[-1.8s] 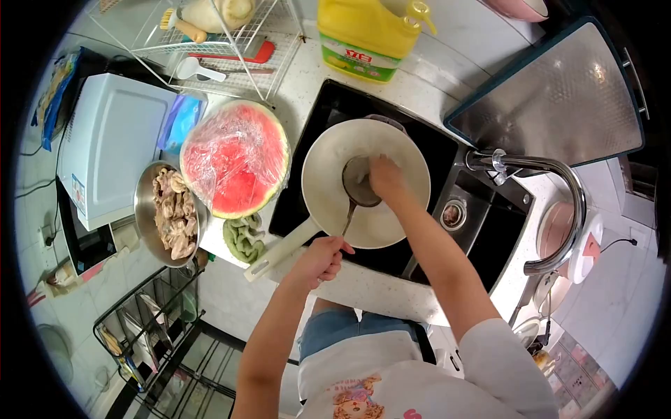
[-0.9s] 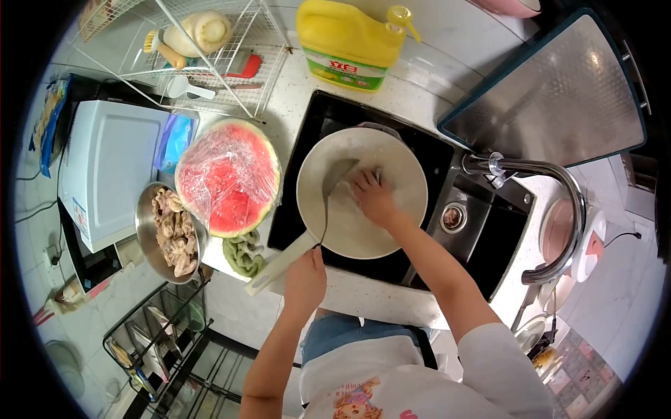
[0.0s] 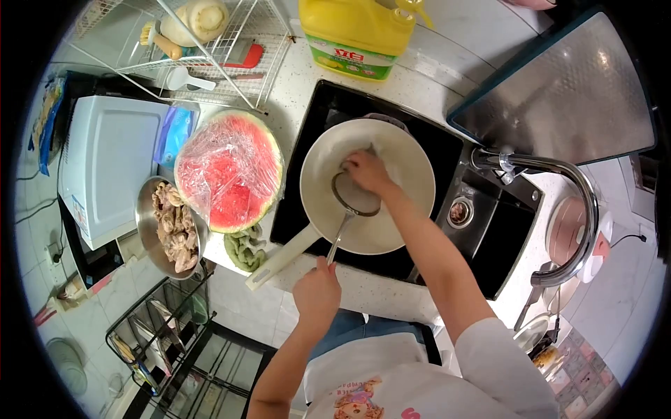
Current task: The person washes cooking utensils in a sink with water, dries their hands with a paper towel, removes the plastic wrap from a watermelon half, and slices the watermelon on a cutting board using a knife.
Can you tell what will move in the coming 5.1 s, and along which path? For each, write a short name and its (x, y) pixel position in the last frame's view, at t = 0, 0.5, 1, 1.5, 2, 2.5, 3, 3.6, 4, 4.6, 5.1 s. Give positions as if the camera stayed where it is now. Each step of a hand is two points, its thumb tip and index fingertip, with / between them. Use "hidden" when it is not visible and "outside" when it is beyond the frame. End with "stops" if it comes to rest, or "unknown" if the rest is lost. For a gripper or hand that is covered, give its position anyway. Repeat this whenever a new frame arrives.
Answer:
metal mesh skimmer: (355, 195) (344, 195) (340, 194) (345, 195) (343, 191) (350, 184) (348, 184) (374, 167) (395, 196) (432, 236) (503, 287)
gray dishcloth: (360, 156) (332, 188) (374, 169) (347, 163) (385, 162) (336, 181) (351, 199) (394, 202) (455, 222) (504, 253) (546, 282)
chrome faucet lever: (507, 164) (507, 164) (507, 164) (507, 164) (507, 164) (507, 164) (507, 164) (507, 164) (507, 164) (509, 174) (533, 196)
left hand: (331, 265)/(323, 271) (334, 267)/(322, 270) (331, 274)/(322, 274) (333, 275)/(329, 275) (342, 270)/(333, 261) (331, 246)/(353, 249) (337, 241)/(353, 249) (343, 269)/(331, 259) (348, 302)/(332, 289) (375, 323)/(360, 312) (461, 336)/(455, 333)
right hand: (347, 168)/(345, 164) (325, 198)/(328, 189) (375, 178)/(373, 169) (341, 174)/(342, 162) (375, 179)/(377, 167) (333, 188)/(336, 174) (353, 204)/(347, 188) (393, 178)/(386, 189) (451, 214)/(451, 204) (522, 195)/(522, 178) (540, 287)/(539, 264)

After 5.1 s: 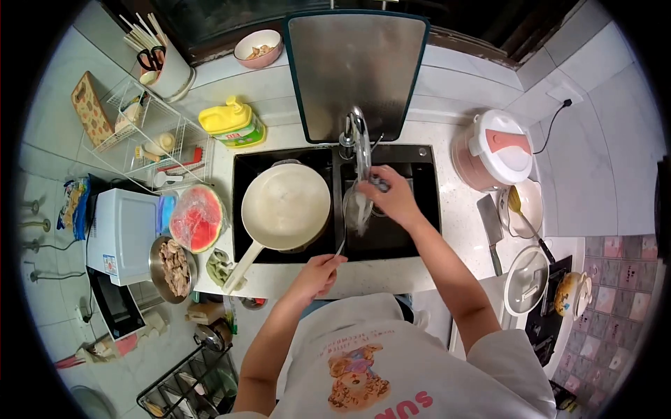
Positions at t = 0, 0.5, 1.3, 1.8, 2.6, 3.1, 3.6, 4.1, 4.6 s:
metal mesh skimmer: (356, 209) (391, 209) (350, 179) (351, 193) (354, 197) (358, 194) (370, 196) (387, 187) (397, 202)
gray dishcloth: (377, 183) (397, 194) (381, 199) (387, 196) (390, 193) (414, 206) (450, 53) stops
left hand: (340, 257)/(347, 263) (362, 255)/(371, 260) (341, 245)/(327, 238) (339, 253)/(327, 247) (348, 252)/(338, 253) (348, 254)/(339, 256) (356, 255)/(349, 259) (416, 257)/(406, 248) (405, 181)/(399, 177)
right hand: (358, 185)/(365, 176) (388, 195)/(397, 186) (387, 181)/(383, 182) (390, 173)/(383, 169) (394, 170)/(389, 176) (411, 209)/(413, 202) (452, 48)/(483, 49) (394, 225)/(387, 230) (419, 256)/(417, 260)

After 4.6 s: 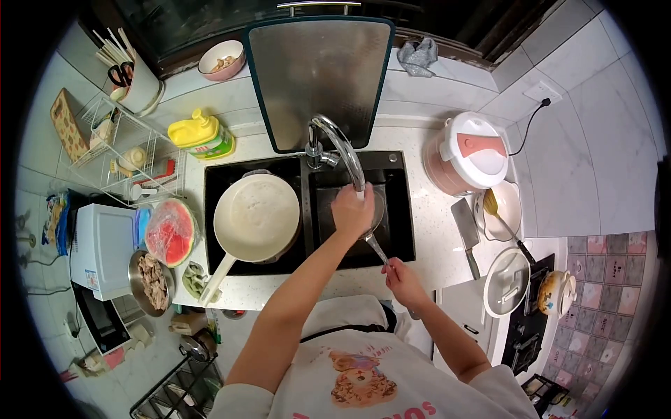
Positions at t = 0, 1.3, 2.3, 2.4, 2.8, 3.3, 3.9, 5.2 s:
metal mesh skimmer: (363, 213) (353, 203) (349, 207) (348, 201) (337, 172) (370, 179) (408, 224) (433, 224)
left hand: (371, 190)/(365, 186) (349, 182)/(330, 178) (370, 191)/(352, 177) (352, 185)/(341, 183) (353, 179)/(350, 177) (337, 169)/(340, 154) (218, 276)/(206, 265) (237, 315)/(235, 307)
right hand: (387, 266)/(386, 270) (373, 256)/(371, 264) (376, 250)/(374, 254) (376, 263)/(374, 268) (386, 258)/(384, 267) (410, 261)/(408, 259) (438, 271)/(441, 267) (414, 269)/(424, 255)

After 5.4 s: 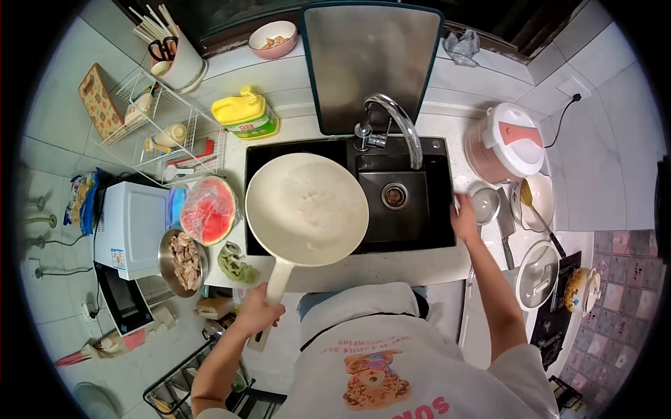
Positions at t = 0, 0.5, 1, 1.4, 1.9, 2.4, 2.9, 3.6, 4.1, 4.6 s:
gray dishcloth: (460, 46) (460, 46) (460, 46) (460, 46) (460, 46) (460, 46) (460, 46) (455, 93) (402, 198) (394, 238)
cream wok with long handle: (307, 209) (354, 214) (353, 214) (348, 202) (370, 201) (398, 205) (389, 215) stops
left hand: (282, 307)/(277, 297) (342, 314)/(335, 303) (355, 311)/(351, 305) (336, 310)/(333, 305) (348, 311)/(345, 302) (363, 291)/(363, 278) (344, 293)/(345, 281) (331, 289)/(328, 273) (337, 285)/(331, 270) (339, 285)/(336, 269)
right hand: (453, 206)/(455, 192) (400, 138)/(388, 124) (404, 137)/(390, 124) (405, 135)/(392, 123) (427, 144)/(418, 129) (461, 185)/(460, 183) (478, 221)/(482, 213) (457, 93)/(462, 94) (390, 199)/(395, 188) (391, 242)/(384, 230)

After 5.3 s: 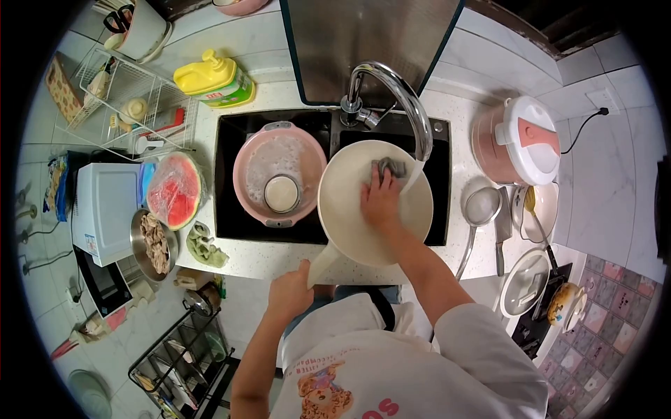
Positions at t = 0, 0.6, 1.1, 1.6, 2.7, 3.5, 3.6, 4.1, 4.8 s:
gray dishcloth: (389, 170) (338, 171) (399, 207) (377, 244) (336, 169) (387, 176) (380, 179) (383, 193) (413, 193)
right hand: (362, 188)/(367, 169) (336, 189)/(330, 177) (400, 222)/(388, 208) (392, 256)/(374, 249) (330, 168)/(338, 159) (369, 202)/(368, 179) (379, 200)/(378, 178) (359, 202)/(364, 188) (415, 206)/(406, 196)

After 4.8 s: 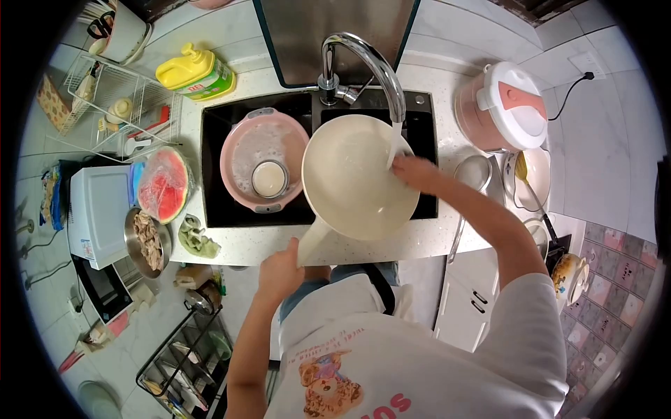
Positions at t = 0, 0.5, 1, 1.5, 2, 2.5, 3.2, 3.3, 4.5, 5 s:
gray dishcloth: (398, 166) (342, 222) (427, 162) (442, 175) (524, 205) (575, 195) (620, 177) (617, 185) (388, 172) (319, 197)
cream wok with long handle: (362, 177) (361, 177) (366, 176) (371, 179) (440, 161) (494, 149) (526, 153) (520, 156) (362, 182) (361, 179)
left hand: (297, 267)/(294, 247) (296, 267)/(292, 250) (288, 254)/(288, 236) (281, 233)/(280, 219) (322, 177)/(320, 167) (381, 170)/(384, 152) (428, 197)/(408, 176) (414, 197)/(403, 179) (280, 253)/(273, 246) (283, 252)/(274, 245)
right hand: (402, 179)/(393, 171) (343, 230)/(334, 220) (413, 165)/(426, 155) (434, 171)/(439, 169) (519, 195)/(520, 196) (573, 183)/(579, 183) (614, 173)/(621, 173) (610, 179)/(617, 184) (380, 188)/(380, 176) (318, 208)/(311, 192)

